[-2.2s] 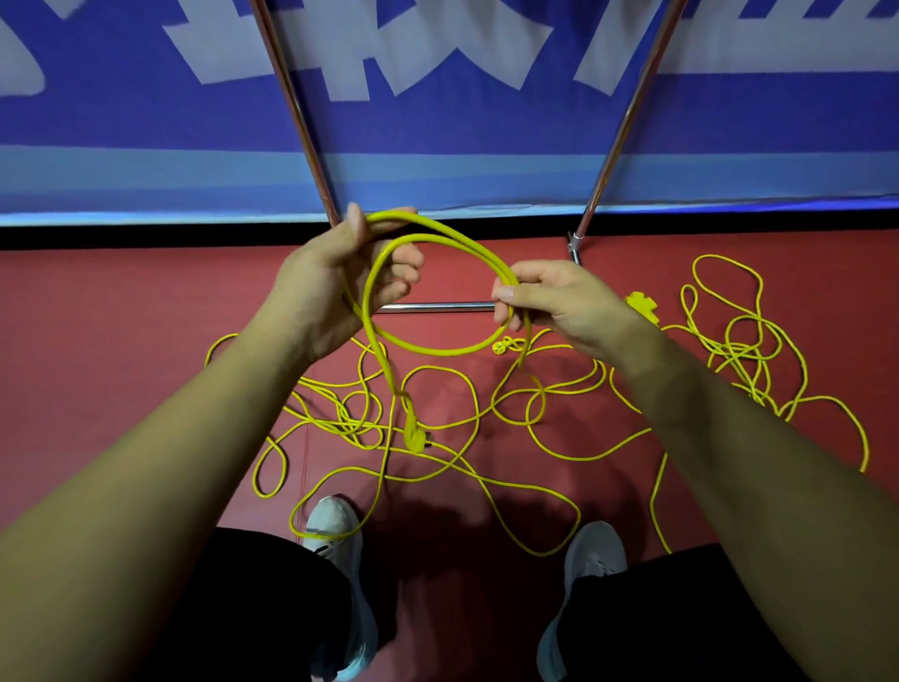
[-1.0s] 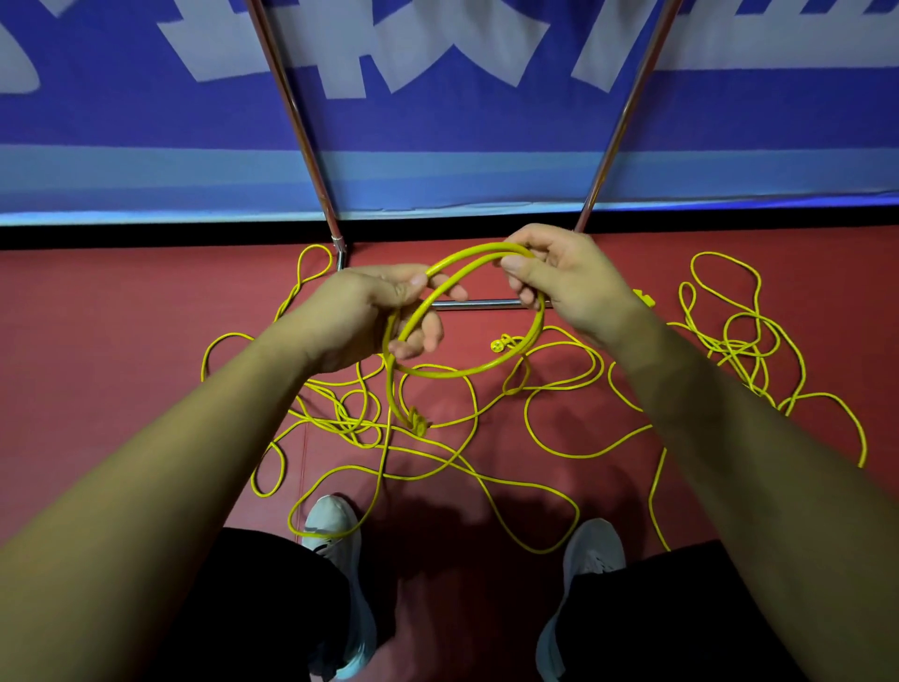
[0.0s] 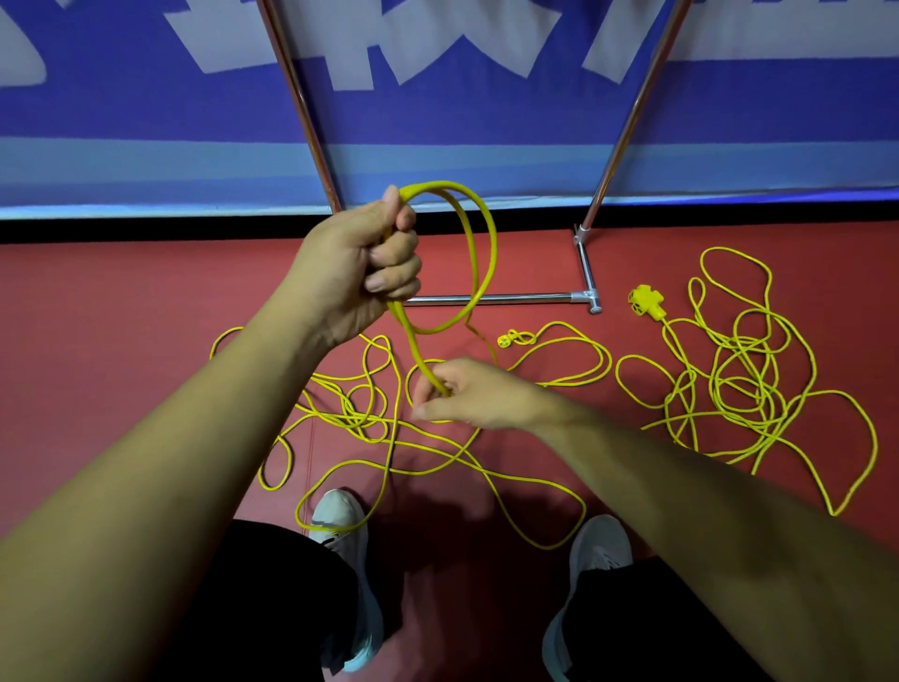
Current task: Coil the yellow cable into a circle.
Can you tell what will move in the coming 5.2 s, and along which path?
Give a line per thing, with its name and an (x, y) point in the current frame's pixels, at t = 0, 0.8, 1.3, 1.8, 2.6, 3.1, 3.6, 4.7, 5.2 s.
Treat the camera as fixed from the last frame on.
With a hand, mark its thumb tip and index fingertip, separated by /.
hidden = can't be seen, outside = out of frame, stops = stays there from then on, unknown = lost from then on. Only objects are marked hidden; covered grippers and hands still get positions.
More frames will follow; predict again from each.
yellow extension cable: (426, 330) (422, 330) (429, 349) (433, 357) (416, 324) (400, 292) (391, 356) (422, 350) (411, 329)
left hand: (400, 195)/(404, 228) (378, 202)/(380, 232) (406, 233)/(398, 266) (443, 295)/(438, 291) (379, 200)/(384, 205) (343, 173)/(340, 192) (418, 271)/(390, 272) (414, 235)/(392, 249) (422, 256)/(415, 269)
right hand: (412, 416)/(415, 409) (532, 297)/(524, 290) (503, 260)/(486, 250) (481, 240)/(479, 254) (498, 357)/(493, 349) (482, 341)/(481, 367) (449, 361)/(415, 360) (518, 291)/(524, 296) (528, 294)/(525, 320)

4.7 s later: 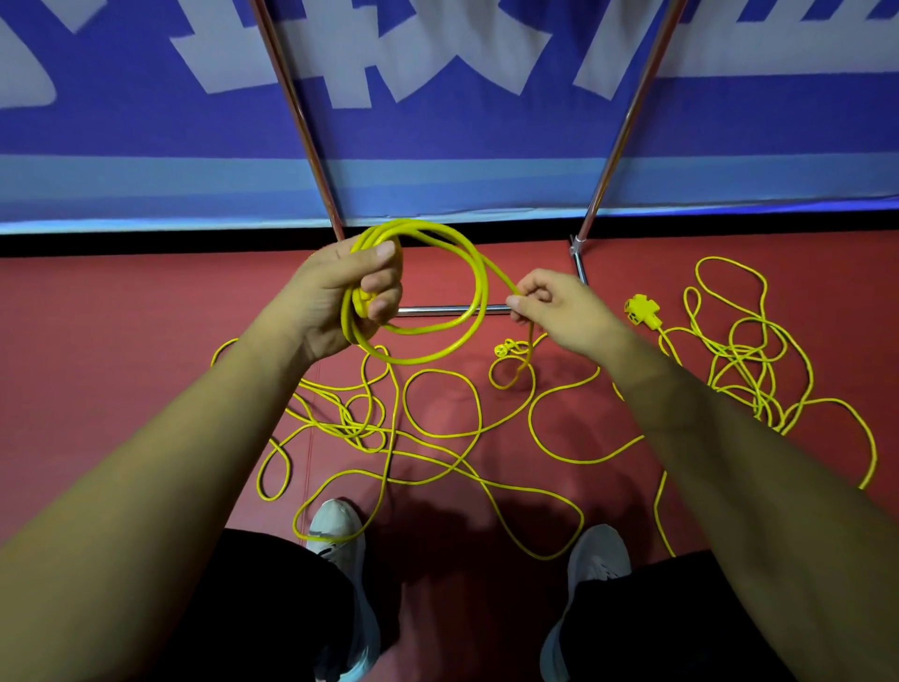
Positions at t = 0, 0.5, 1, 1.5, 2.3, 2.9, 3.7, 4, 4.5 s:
yellow extension cable: (414, 360) (404, 339) (399, 313) (393, 319) (390, 355) (421, 382) (415, 355) (403, 328) (392, 307)
left hand: (403, 249)/(382, 262) (412, 269)/(406, 281) (347, 204)/(351, 223) (382, 231)/(376, 245) (390, 274)/(389, 270) (438, 280)/(438, 322) (401, 249)/(399, 286) (356, 216)/(362, 248) (337, 206)/(347, 237)
right hand: (509, 301)/(515, 306) (519, 305)/(517, 329) (486, 374)/(477, 378) (439, 367)/(439, 383) (446, 367)/(419, 368) (460, 291)/(469, 278) (504, 292)/(505, 294) (518, 313)/(531, 317) (509, 300)/(501, 321)

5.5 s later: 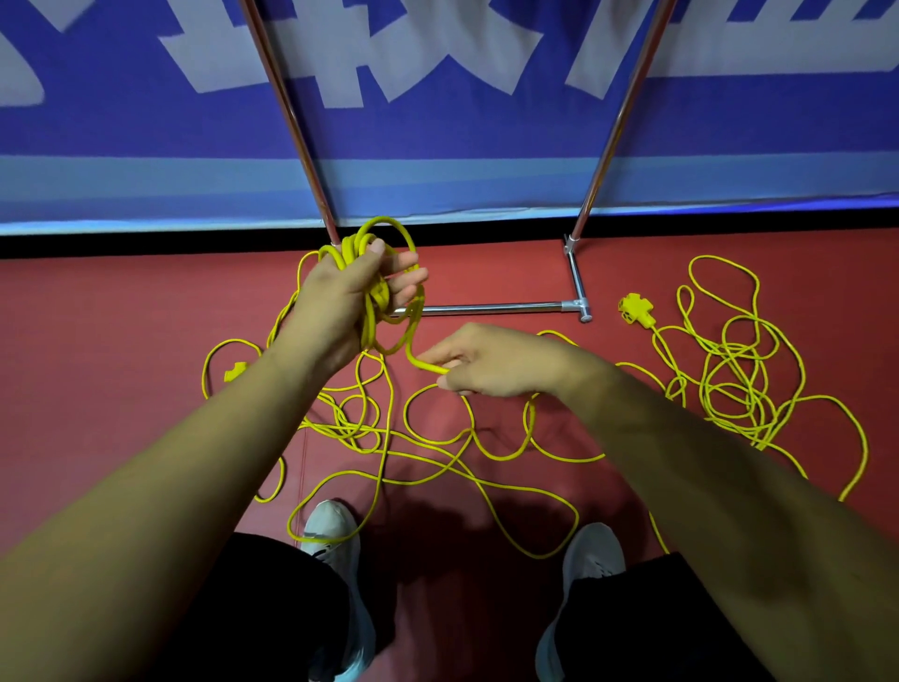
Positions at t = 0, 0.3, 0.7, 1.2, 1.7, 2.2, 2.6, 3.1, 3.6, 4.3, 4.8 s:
yellow extension cable: (386, 349) (403, 341) (378, 322) (385, 322) (391, 360) (410, 389) (402, 395) (410, 370) (391, 310) (367, 310) (396, 353)
left hand: (385, 246)/(398, 250) (429, 277)/(423, 300) (319, 223)/(337, 236) (367, 227)/(370, 250) (439, 267)/(422, 342) (430, 348)/(414, 356) (440, 346)/(386, 361) (409, 290)/(381, 316) (350, 214)/(346, 244) (350, 217)/(341, 232) (430, 304)/(412, 322)
right hand: (446, 377)/(445, 383) (431, 353)/(418, 356) (508, 271)/(510, 288) (446, 368)/(425, 369) (452, 314)/(456, 316) (462, 310)/(454, 306) (454, 302)/(485, 295) (496, 297)/(491, 296) (504, 324)/(513, 323) (424, 384)/(424, 395) (445, 346)/(421, 342)

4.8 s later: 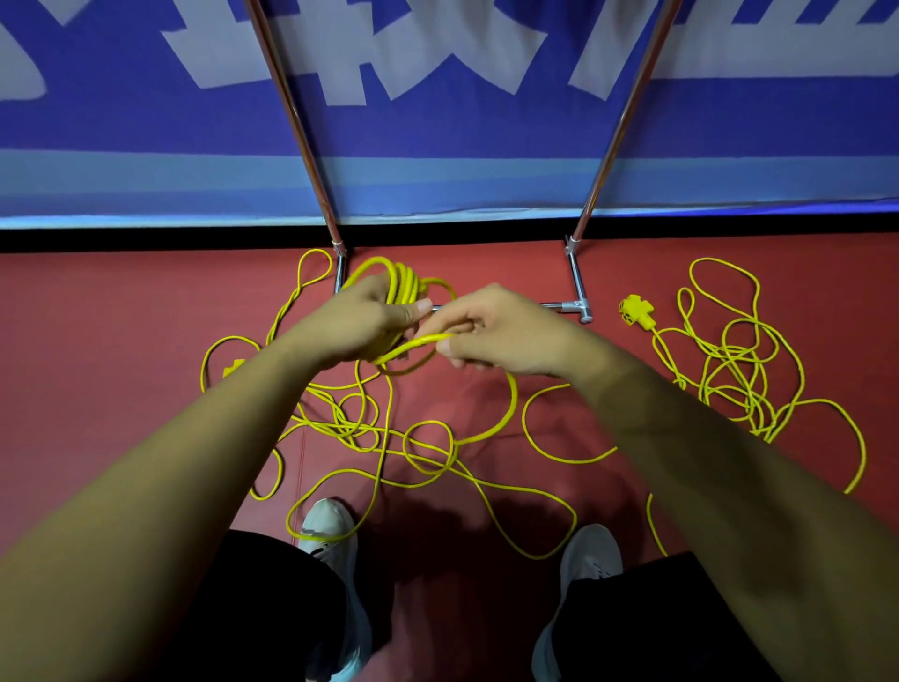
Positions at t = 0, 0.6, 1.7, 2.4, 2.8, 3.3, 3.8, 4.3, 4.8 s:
yellow extension cable: (396, 352) (408, 372) (401, 347) (386, 299) (376, 295) (391, 354) (413, 339) (404, 355) (404, 373)
left hand: (431, 303)/(413, 320) (419, 341)/(406, 342) (392, 263)/(383, 276) (355, 214)/(357, 231) (350, 202)/(363, 210) (435, 303)/(413, 331) (444, 369)/(403, 367) (412, 315)/(419, 306) (402, 331)/(416, 327)
right hand: (446, 345)/(421, 341) (474, 297)/(465, 296) (505, 298)/(495, 290) (485, 320)/(490, 340) (421, 371)/(416, 398) (435, 354)/(414, 360) (442, 322)/(460, 314) (462, 291)/(470, 296) (442, 323)/(438, 265)

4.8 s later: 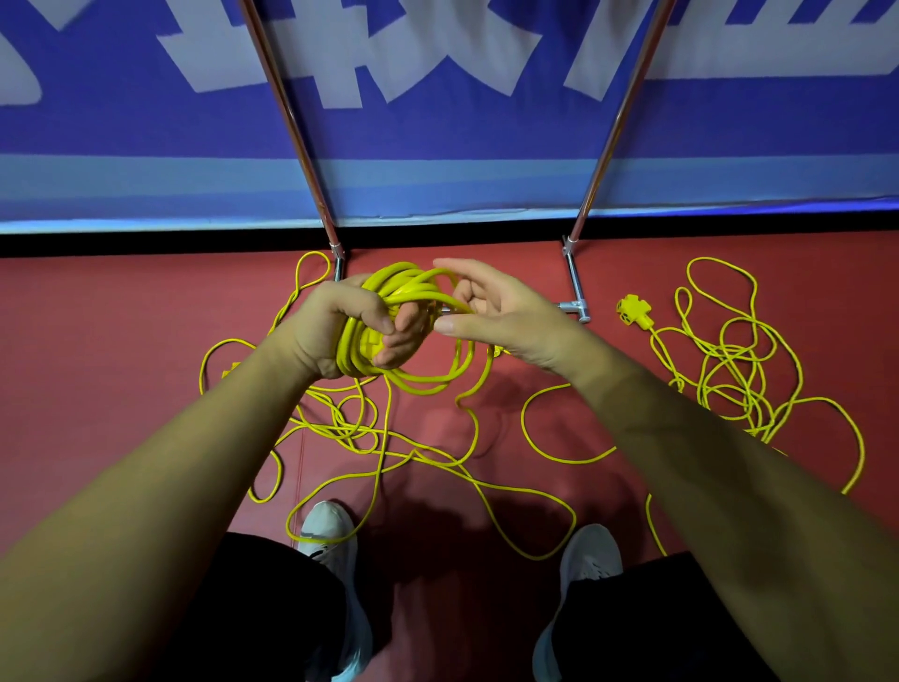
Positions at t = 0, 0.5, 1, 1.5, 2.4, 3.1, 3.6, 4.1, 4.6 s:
yellow extension cable: (400, 375) (402, 396) (434, 378) (424, 372) (439, 380) (448, 367) (438, 351) (445, 387) (439, 353)
left hand: (398, 333)/(412, 329) (392, 352)/(410, 358) (422, 355)/(431, 316) (430, 294)/(424, 291) (449, 347)/(450, 304) (426, 303)/(436, 286) (403, 284)/(419, 272) (448, 330)/(451, 306) (420, 273)/(427, 267)
right hand: (439, 325)/(434, 267) (432, 338)/(419, 298) (476, 328)/(472, 311) (458, 318)/(452, 285) (475, 334)/(469, 325) (483, 322)/(488, 316) (470, 315)/(466, 300) (457, 328)/(458, 316) (470, 308)/(464, 297)

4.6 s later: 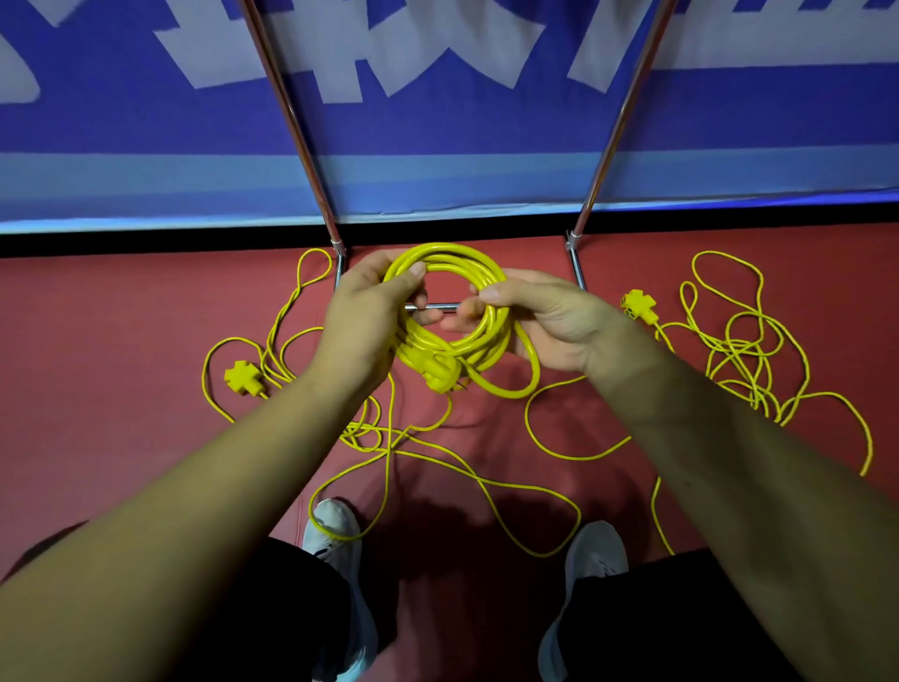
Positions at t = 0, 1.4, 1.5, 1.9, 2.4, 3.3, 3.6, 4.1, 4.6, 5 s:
yellow extension cable: (442, 352) (464, 366) (474, 377) (465, 392) (448, 353) (433, 353) (412, 305) (382, 270) (370, 287) (396, 323)
left hand: (423, 270)/(430, 264) (453, 332)/(448, 291) (469, 348)/(458, 301) (452, 324)/(452, 318) (433, 286)/(429, 276) (427, 268)/(415, 278) (383, 217)/(380, 231) (342, 195)/(352, 197) (368, 224)/(363, 210) (418, 286)/(418, 286)
right hand: (474, 305)/(467, 294) (485, 274)/(509, 289) (484, 284)/(508, 302) (480, 323)/(478, 319) (484, 285)/(473, 286) (518, 230)/(470, 297) (498, 332)/(491, 329) (487, 351)/(471, 350) (436, 366)/(436, 377) (461, 322)/(437, 311)

